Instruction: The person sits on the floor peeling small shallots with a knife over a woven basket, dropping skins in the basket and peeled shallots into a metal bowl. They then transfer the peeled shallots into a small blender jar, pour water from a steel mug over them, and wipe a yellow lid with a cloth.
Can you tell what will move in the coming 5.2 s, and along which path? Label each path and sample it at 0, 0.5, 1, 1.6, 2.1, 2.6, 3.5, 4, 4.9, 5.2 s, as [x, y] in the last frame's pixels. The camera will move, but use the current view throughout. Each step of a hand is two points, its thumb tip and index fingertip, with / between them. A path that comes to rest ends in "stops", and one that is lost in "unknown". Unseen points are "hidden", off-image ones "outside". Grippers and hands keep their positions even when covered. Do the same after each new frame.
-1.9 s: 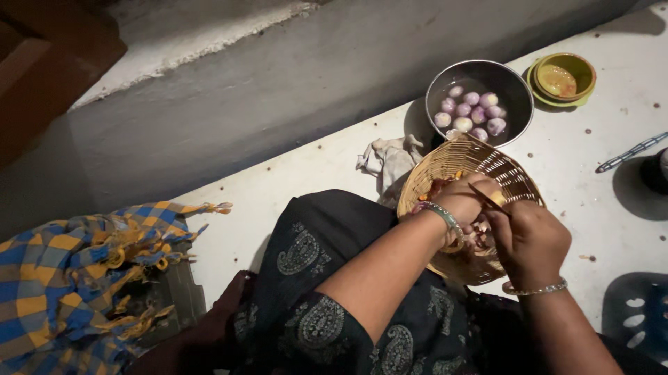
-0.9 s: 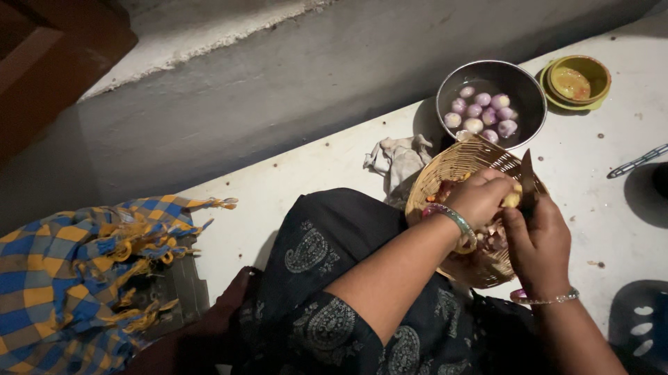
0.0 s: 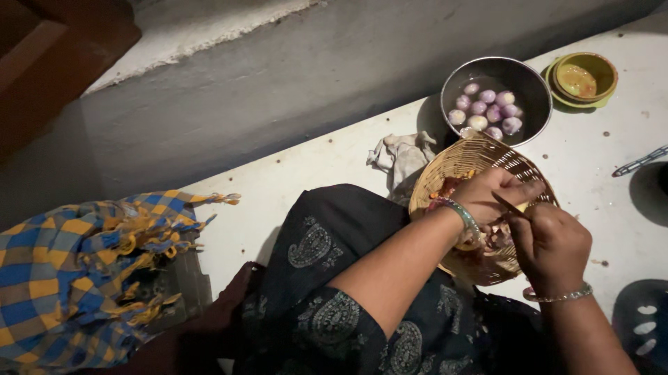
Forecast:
knife with teal handle: [514, 209] [519, 194] [524, 190] [546, 189] [534, 209] [544, 200] [534, 198] [558, 200] [569, 193] [565, 191]
piece of ginger: [519, 207] hidden hidden [529, 201] [532, 194] [541, 192] [522, 205] [532, 180] [550, 202] [547, 204]
left hand: [541, 184]/[522, 194] [520, 181]/[514, 183] [521, 187]/[531, 180] [522, 186]/[540, 178] [532, 180]/[548, 184] [537, 185]/[545, 183] [534, 188]/[548, 182] [525, 169]/[536, 165] [544, 195]/[554, 191] [545, 194]/[556, 190]
right hand: [514, 214]/[528, 225] [515, 207]/[523, 220] [520, 206]/[524, 207] [516, 211]/[541, 212] [528, 213]/[535, 219] [525, 210]/[546, 223] [533, 206]/[529, 213] [531, 211]/[538, 215] [549, 211]/[539, 207] [547, 212]/[536, 210]

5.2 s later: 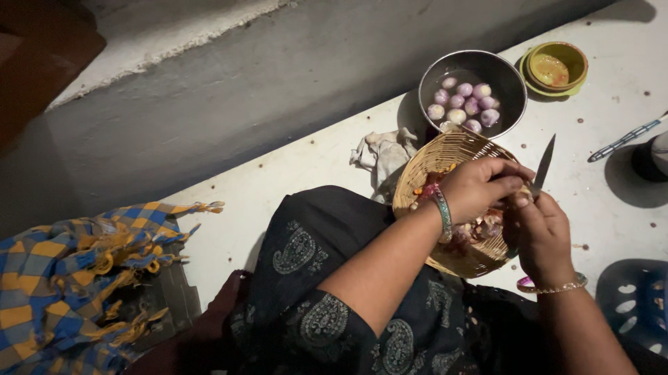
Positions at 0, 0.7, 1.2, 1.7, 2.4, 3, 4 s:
knife with teal handle: [540, 179] [534, 187] [530, 186] [541, 193] [562, 198] [626, 200] [583, 229]
woven wicker basket: [464, 202] [464, 202] [464, 202] [464, 202] [479, 215] [536, 252] [548, 238]
piece of ginger: [523, 193] [523, 190] [519, 193] [540, 192] [508, 164] [562, 202] [591, 219]
left hand: [521, 183]/[530, 178] [523, 185]/[528, 178] [525, 205]/[518, 188] [534, 200]/[540, 193] [499, 164]/[500, 153] [536, 213]/[551, 175] [545, 231]/[588, 206]
right hand: [523, 201]/[513, 200] [520, 200]/[509, 202] [527, 208]/[510, 210] [535, 213]/[530, 219] [533, 217]/[562, 214] [600, 231]/[612, 223] [564, 241]/[584, 236]

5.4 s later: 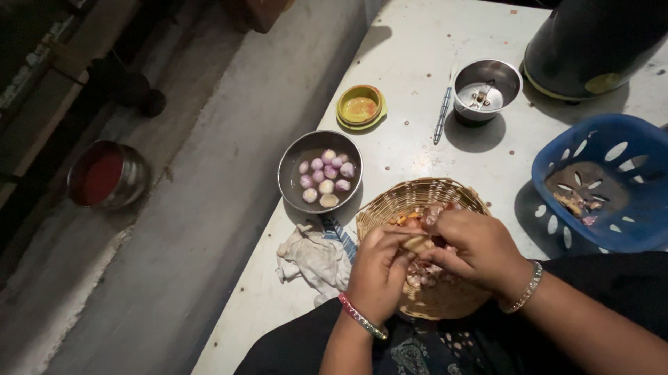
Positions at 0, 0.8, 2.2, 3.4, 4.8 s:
knife with teal handle: [420, 234] [428, 264] [567, 167] [512, 180] [437, 197]
piece of ginger: [417, 245] [365, 216] [311, 196] stops
piece of ginger: [569, 203] [569, 203] [560, 199] [516, 183] [404, 221]
left hand: [407, 253]/[418, 233] [367, 225]/[362, 211] [392, 236]/[379, 214] [418, 225]/[413, 209] [384, 210]/[404, 215]
right hand: [423, 258]/[434, 238] [428, 265]/[437, 250] [559, 190]/[567, 191] [516, 191]/[512, 188] [443, 209]/[433, 197]

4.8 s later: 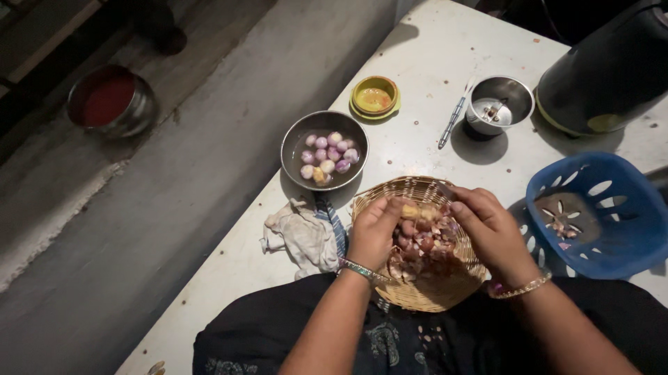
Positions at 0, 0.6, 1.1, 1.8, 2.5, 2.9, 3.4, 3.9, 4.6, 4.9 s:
knife with teal handle: [451, 196] [454, 235] [457, 238] [470, 227] [470, 233] [470, 236] [471, 228] [467, 228] stops
piece of ginger: [416, 211] [411, 234] [414, 231] [426, 214] [427, 221] [424, 232] [419, 222] [418, 225] [421, 228] [421, 229]
left hand: [397, 198]/[414, 207] [405, 209]/[412, 222] [406, 205]/[413, 218] [419, 212]/[437, 223] [424, 216]/[432, 229] [417, 210]/[421, 220] [409, 206]/[409, 225] [409, 207]/[415, 219] [412, 207]/[414, 222] [415, 207]/[413, 224]
right hand: [455, 209]/[446, 195] [414, 266]/[426, 246] [416, 258]/[436, 248] [430, 250]/[452, 226] [426, 255]/[445, 245] [422, 260]/[441, 249] [422, 246]/[444, 227] [426, 249]/[441, 227] [417, 244]/[433, 231] [418, 245]/[433, 235]

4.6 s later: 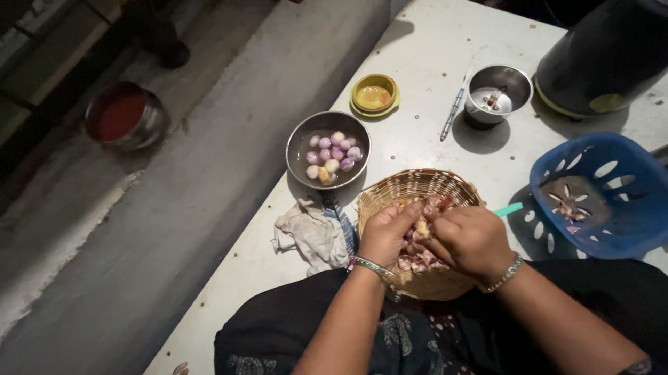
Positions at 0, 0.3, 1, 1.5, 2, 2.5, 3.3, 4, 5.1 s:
knife with teal handle: [462, 225] [466, 225] [466, 227] [458, 217] [480, 211] [453, 202] [462, 206] [463, 224] [453, 245]
piece of ginger: [422, 225] [422, 226] [423, 229] [419, 200] [436, 205] [434, 201] [448, 201] [444, 215] [413, 200]
left hand: [415, 204]/[417, 219] [417, 204]/[417, 221] [419, 207]/[431, 214] [410, 201]/[412, 189] [428, 217]/[438, 204] [435, 213]/[434, 198] [435, 226]/[439, 206] [426, 221]/[433, 209] [407, 201]/[414, 196]
right hand: [421, 240]/[436, 227] [422, 241]/[436, 231] [426, 245]/[443, 238] [433, 226]/[448, 207] [442, 213]/[452, 209] [444, 210]/[450, 206] [447, 212]/[450, 213] [442, 232]/[444, 216] [421, 267]/[442, 263]

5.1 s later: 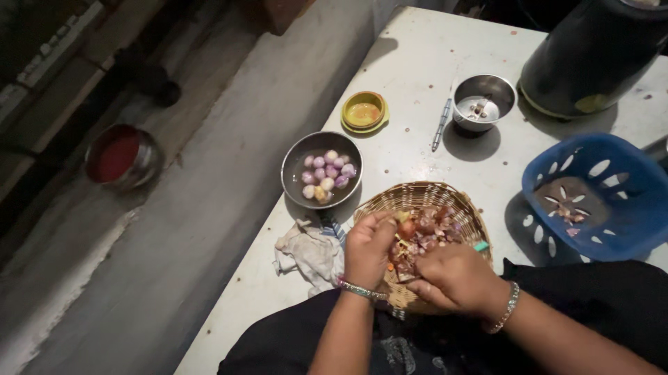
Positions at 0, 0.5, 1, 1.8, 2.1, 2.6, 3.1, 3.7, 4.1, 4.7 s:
knife with teal handle: [443, 262] [439, 224] [452, 229] [458, 246] [455, 244] [455, 245] [450, 251] [429, 237] [428, 235] [426, 248]
piece of ginger: [400, 220] [423, 214] [427, 210] [417, 250] [414, 245] [410, 248] [418, 250] [412, 238] [413, 229] [397, 228]
left hand: [394, 222]/[401, 216] [415, 234]/[407, 210] [412, 244]/[422, 222] [404, 223]/[422, 225] [393, 225]/[408, 227] [392, 225]/[405, 226] [394, 226]/[407, 230] [401, 227]/[417, 224] [412, 235]/[420, 226] [387, 223]/[394, 215]
right hand: [414, 288]/[434, 281] [427, 236]/[434, 224] [428, 235]/[430, 229] [411, 267]/[421, 232] [413, 265]/[431, 251] [404, 272]/[426, 254] [408, 279]/[429, 256] [428, 249]/[415, 243] [428, 244]/[416, 229] [426, 246]/[442, 254]

